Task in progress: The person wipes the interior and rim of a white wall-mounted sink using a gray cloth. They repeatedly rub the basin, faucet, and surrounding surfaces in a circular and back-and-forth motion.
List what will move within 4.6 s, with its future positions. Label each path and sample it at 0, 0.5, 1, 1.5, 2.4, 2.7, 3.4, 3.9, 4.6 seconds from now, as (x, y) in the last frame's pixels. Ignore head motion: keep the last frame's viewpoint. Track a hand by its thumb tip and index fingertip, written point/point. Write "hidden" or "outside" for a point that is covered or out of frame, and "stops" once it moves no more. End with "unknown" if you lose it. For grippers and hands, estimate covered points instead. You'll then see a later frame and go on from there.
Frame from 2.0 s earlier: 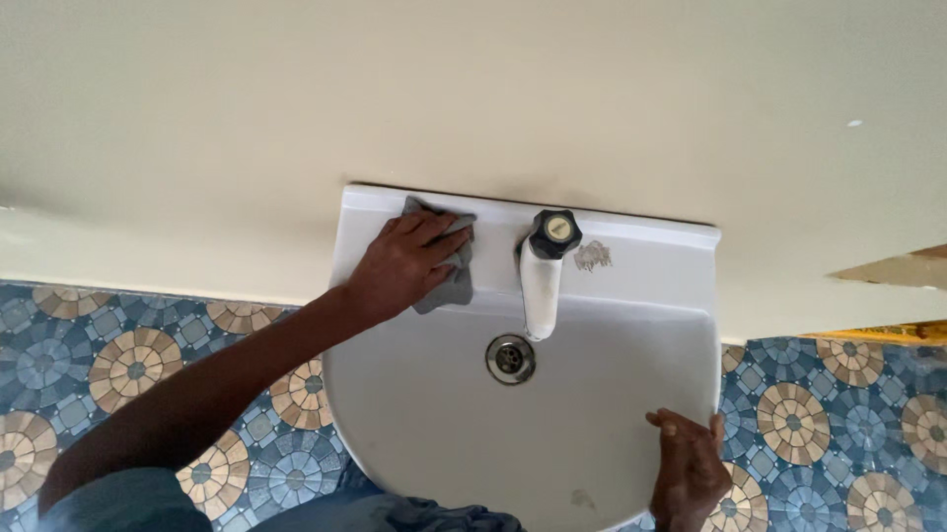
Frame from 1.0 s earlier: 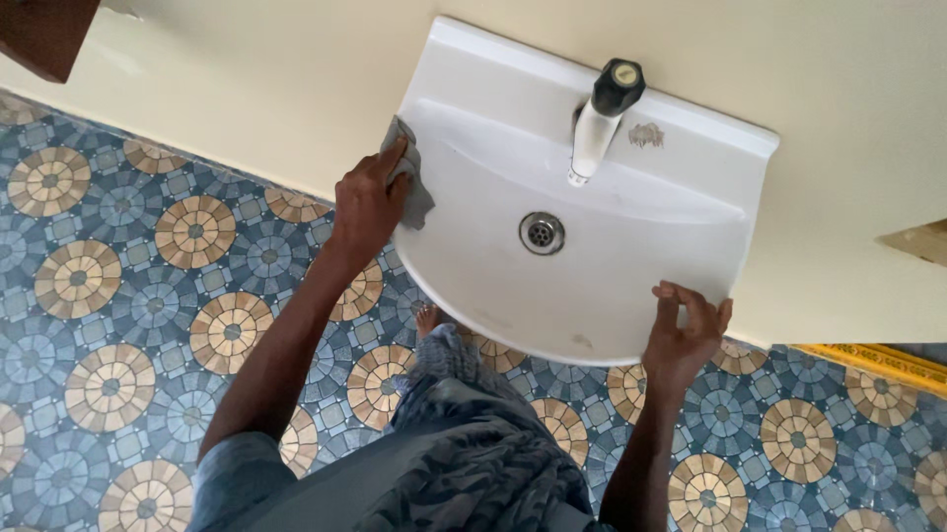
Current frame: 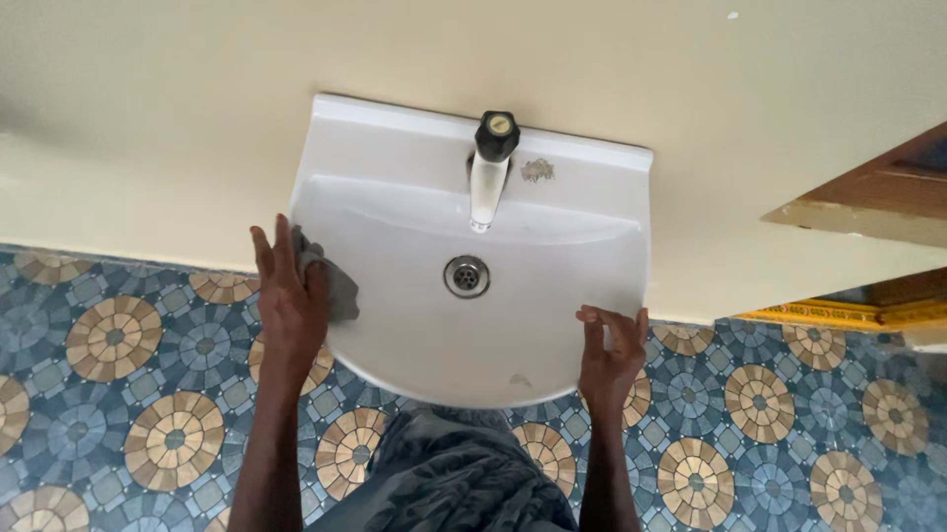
gray cloth: (326, 278) (304, 232) (305, 247) (449, 371) (669, 221) (648, 213) (681, 277) (562, 300) (434, 245)
left hand: (312, 264)/(282, 224) (289, 207)/(251, 165) (306, 237)/(265, 204) (455, 375)/(431, 353) (658, 239)/(674, 201) (642, 217)/(651, 190) (666, 297)/(680, 267) (559, 312)/(556, 289) (446, 282)/(430, 247)
right hand: (591, 315)/(583, 314) (583, 326)/(577, 326) (589, 328)/(585, 328) (668, 343)/(649, 343) (732, 327)/(719, 329) (714, 331)/(698, 333) (702, 345)/(689, 343) (699, 350)/(685, 348) (690, 357)/(677, 354)

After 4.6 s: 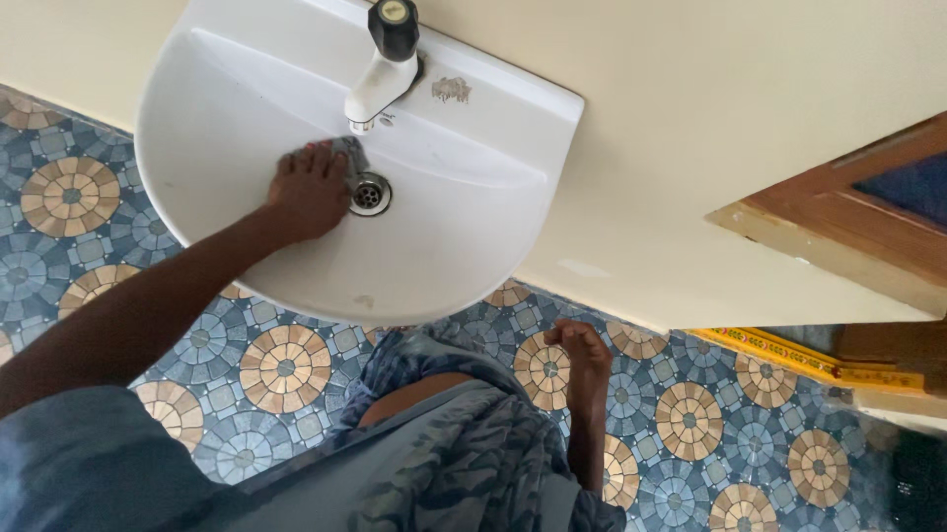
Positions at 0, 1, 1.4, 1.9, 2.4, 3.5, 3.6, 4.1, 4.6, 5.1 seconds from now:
gray cloth: (340, 154) (454, 269) (392, 193) (284, 214) (428, 162) (459, 89) (450, 84) (472, 32) (364, 23) (361, 30)
left hand: (344, 197)/(338, 156) (448, 283)/(447, 272) (289, 209)/(294, 161) (198, 147)/(205, 113) (183, 136)/(186, 106) (180, 135)/(192, 120) (178, 135)/(188, 119) (178, 133)/(188, 116) stops
right hand: (570, 333)/(559, 328) (528, 334)/(518, 323) (392, 250)/(407, 204) (288, 240)/(291, 211) (439, 177)/(455, 156) (473, 100)/(481, 82) (462, 114)/(461, 76) (480, 46)/(481, 44) (363, 16)/outside (344, 1)/(372, 4)

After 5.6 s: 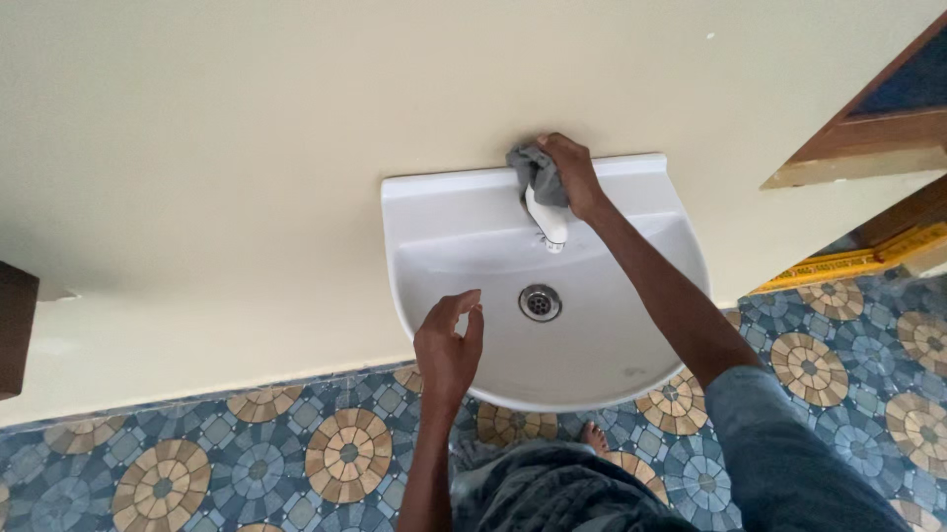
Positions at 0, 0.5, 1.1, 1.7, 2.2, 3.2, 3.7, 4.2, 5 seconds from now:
gray cloth: (536, 171) (531, 151) (539, 174) (429, 209) (495, 195) (486, 371) (500, 383) (584, 278) (656, 260)
left hand: (474, 306)/(475, 294) (468, 292)/(470, 280) (482, 317)/(481, 303) (479, 310)/(480, 297) (483, 310)/(484, 299) (454, 344)/(463, 331) (485, 332)/(478, 317) stops
right hand: (541, 138)/(535, 149) (548, 122)/(531, 134) (533, 157)/(539, 176) (407, 241)/(394, 219) (456, 223)/(476, 198) (498, 385)/(476, 366) (513, 394)/(480, 379) (586, 318)/(553, 284) (662, 304)/(627, 288)

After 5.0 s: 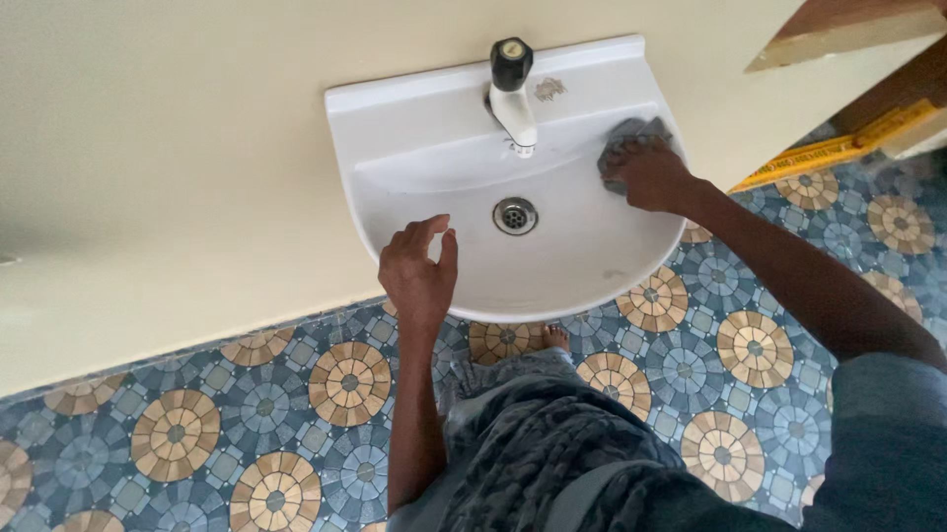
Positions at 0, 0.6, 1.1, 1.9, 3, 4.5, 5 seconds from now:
gray cloth: (629, 149) (567, 259) (640, 166) (589, 67) (638, 72) (562, 103) (650, 70)
left hand: (447, 231)/(444, 219) (443, 229)/(440, 217) (449, 231)/(446, 219) (432, 228)/(431, 213) (505, 217)/(509, 179) (631, 205)/(623, 187) (696, 225)/(668, 201)
right hand: (635, 195)/(600, 183) (575, 281)/(548, 269) (648, 195)/(633, 175) (601, 92)/(584, 75) (633, 107)/(622, 79) (566, 144)/(549, 117) (648, 116)/(635, 83)

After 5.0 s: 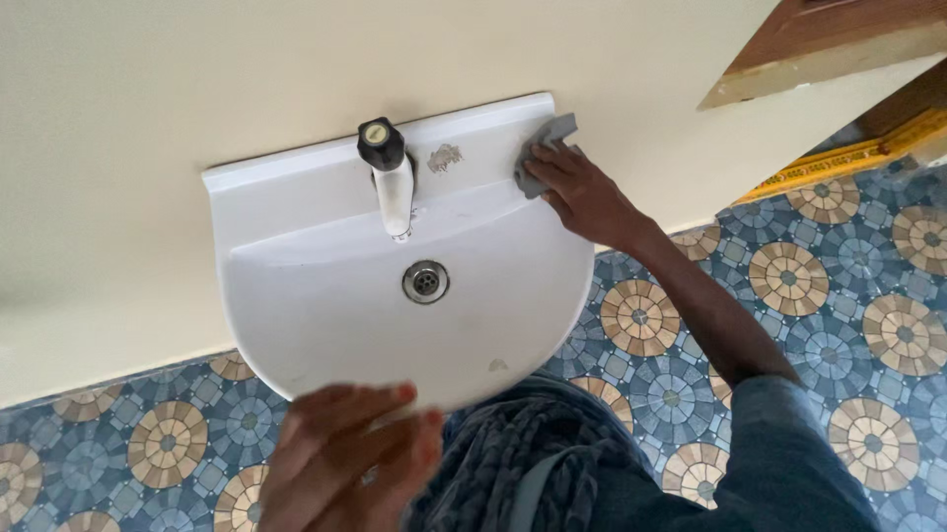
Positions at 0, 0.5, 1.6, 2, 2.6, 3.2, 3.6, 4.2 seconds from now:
gray cloth: (543, 152) (452, 387) (377, 379) (298, 300) (506, 245) (442, 171) (443, 140) (389, 171)
left hand: (410, 443)/(426, 385) (326, 355)/(327, 330) (280, 382)/(257, 364) (289, 373)/(296, 356) (297, 369)/(304, 354) (310, 358)/(315, 345) (321, 351)/(324, 336) (342, 324)/(342, 301)
right hand: (546, 198)/(528, 166) (483, 405)/(445, 400) (421, 400)/(367, 391) (330, 327)/(283, 303) (525, 275)/(498, 259) (454, 203)/(425, 184) (463, 153)/(444, 133) (386, 157)/(379, 153)

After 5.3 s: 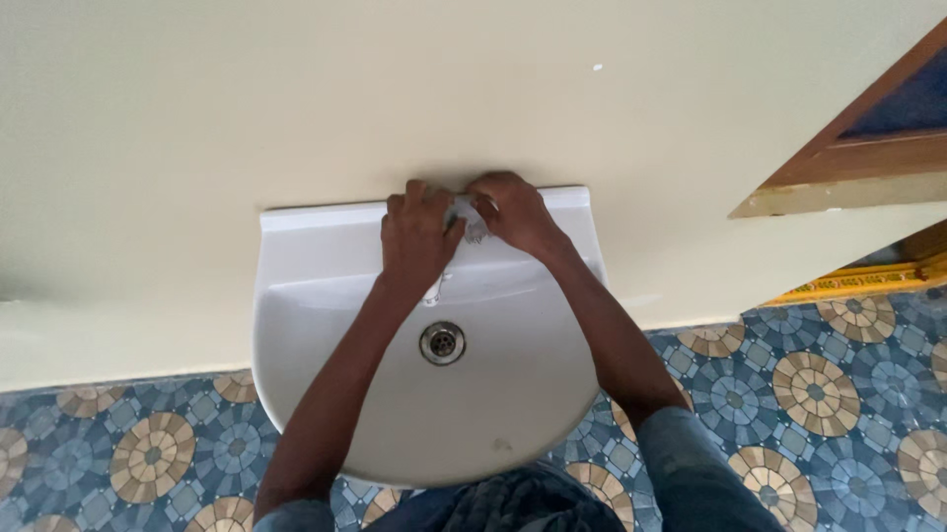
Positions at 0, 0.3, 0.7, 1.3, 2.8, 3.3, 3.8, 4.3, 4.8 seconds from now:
gray cloth: (460, 211) (428, 203) (447, 205) (455, 207) (371, 253) (292, 285) (443, 235) (423, 237) (458, 215)
left hand: (458, 234)/(448, 208) (436, 187)/(438, 195) (447, 212)/(432, 182) (456, 216)/(438, 193) (384, 271)/(383, 235) (284, 265)/(260, 248) (420, 205)/(413, 181) (382, 208)/(400, 184) (382, 223)/(389, 200)
right hand: (479, 207)/(472, 198) (472, 205)/(465, 194) (475, 216)/(462, 196) (478, 224)/(463, 202) (477, 232)/(466, 207) (459, 226)/(442, 177) (451, 200)/(427, 185) (457, 191)/(451, 200) (477, 185)/(463, 179)

